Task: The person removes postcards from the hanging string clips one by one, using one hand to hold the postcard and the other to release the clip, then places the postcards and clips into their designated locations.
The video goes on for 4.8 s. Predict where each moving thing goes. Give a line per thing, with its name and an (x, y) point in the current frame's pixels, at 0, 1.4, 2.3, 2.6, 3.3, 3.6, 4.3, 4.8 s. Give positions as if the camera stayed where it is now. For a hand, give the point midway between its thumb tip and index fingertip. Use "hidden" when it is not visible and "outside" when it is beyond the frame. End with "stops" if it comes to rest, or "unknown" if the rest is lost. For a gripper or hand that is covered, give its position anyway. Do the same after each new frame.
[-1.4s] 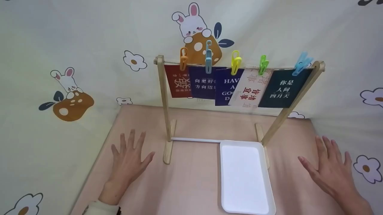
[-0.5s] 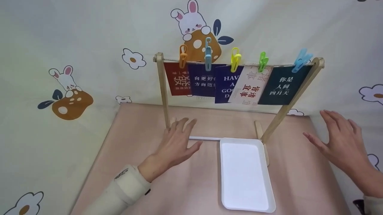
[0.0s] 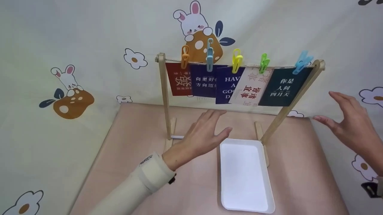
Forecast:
dark green postcard: (284, 87) (284, 87) (285, 91) (286, 91) (273, 100) (263, 110) (240, 146) (224, 154)
bright blue clip: (303, 62) (303, 62) (302, 63) (304, 64) (306, 69) (304, 77) (291, 112) (264, 141)
left hand: (226, 121) (263, 101) (265, 105) (266, 105) (254, 115) (246, 124) (224, 158) (210, 167)
right hand: (321, 106) (310, 57) (302, 58) (305, 59) (313, 63) (312, 75) (296, 112) (267, 145)

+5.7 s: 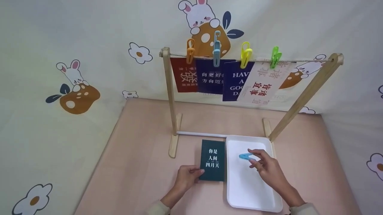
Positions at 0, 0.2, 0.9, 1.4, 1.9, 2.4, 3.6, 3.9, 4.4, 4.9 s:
dark green postcard: (212, 160) (209, 159) (205, 161) stops
left hand: (201, 171) (199, 170) (194, 170) (192, 169) (193, 170) (193, 169) (204, 174) (206, 165) (204, 145) (212, 123)
right hand: (247, 158) (248, 156) (249, 151) (248, 151) (248, 152) (248, 154) (247, 161) (251, 155) (262, 141) (270, 117)

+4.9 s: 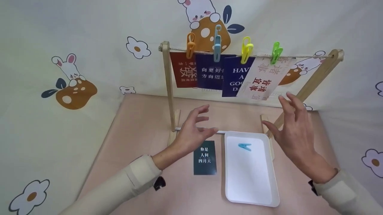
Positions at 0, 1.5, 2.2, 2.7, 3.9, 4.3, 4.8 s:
pale pink postcard with red characters: (264, 80) (264, 80) (263, 83) (264, 85) (260, 111) (247, 118) (240, 129)
green clip: (276, 53) (276, 53) (276, 56) (277, 60) (287, 82) (285, 93) (278, 112)
left hand: (211, 119) (236, 89) (240, 98) (241, 100) (239, 126) (230, 134) (223, 145)
right hand: (269, 113) (271, 47) (272, 56) (274, 57) (286, 82) (282, 95) (276, 113)

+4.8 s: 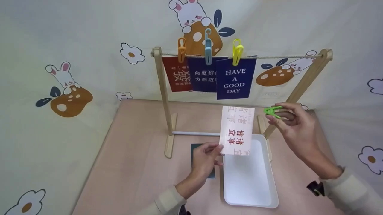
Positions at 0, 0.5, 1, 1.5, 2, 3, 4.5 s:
pale pink postcard with red characters: (236, 131) (224, 137) (217, 146) (206, 159) (202, 165) stops
green clip: (273, 112) (261, 131) (249, 146) (245, 156) stops
left hand: (220, 147) (210, 152) (205, 160) (195, 172) (191, 179) stops
right hand: (270, 113) (258, 133) (247, 150) (243, 158) (242, 160) stops

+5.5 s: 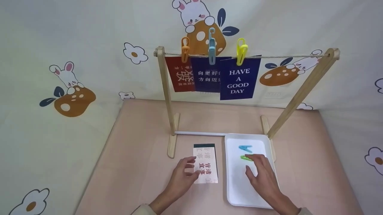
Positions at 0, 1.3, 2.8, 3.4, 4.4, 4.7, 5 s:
blue HAVE A GOOD DAY postcard: (239, 78) (239, 78) (239, 78) (240, 80) (231, 89) (227, 92) (228, 100)
yellow clip: (241, 51) (241, 51) (241, 51) (243, 53) (255, 47) (256, 55) (251, 68)
left hand: (196, 166) (201, 121) (221, 84) (223, 89) (214, 97) (211, 101) (211, 109)
right hand: (244, 163) (246, 114) (238, 40) (239, 45) (254, 38) (258, 49) (251, 64)

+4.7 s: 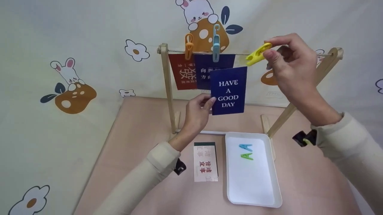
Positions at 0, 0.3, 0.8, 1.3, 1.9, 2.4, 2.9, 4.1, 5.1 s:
blue HAVE A GOOD DAY postcard: (229, 91) (229, 99) (226, 111) (222, 125) (215, 141) (210, 158) (209, 167) (204, 166) (204, 166)
yellow clip: (259, 54) (252, 68) (245, 85) (243, 101) (245, 126) (243, 146) (245, 159) (246, 164) (246, 164)
left hand: (213, 100) (213, 107) (212, 118) (209, 130) (203, 146) (198, 163) (197, 171) (191, 170) (190, 172)
right hand: (263, 49) (255, 64) (246, 84) (245, 102) (245, 130) (242, 148) (244, 162) (248, 167) (249, 172)

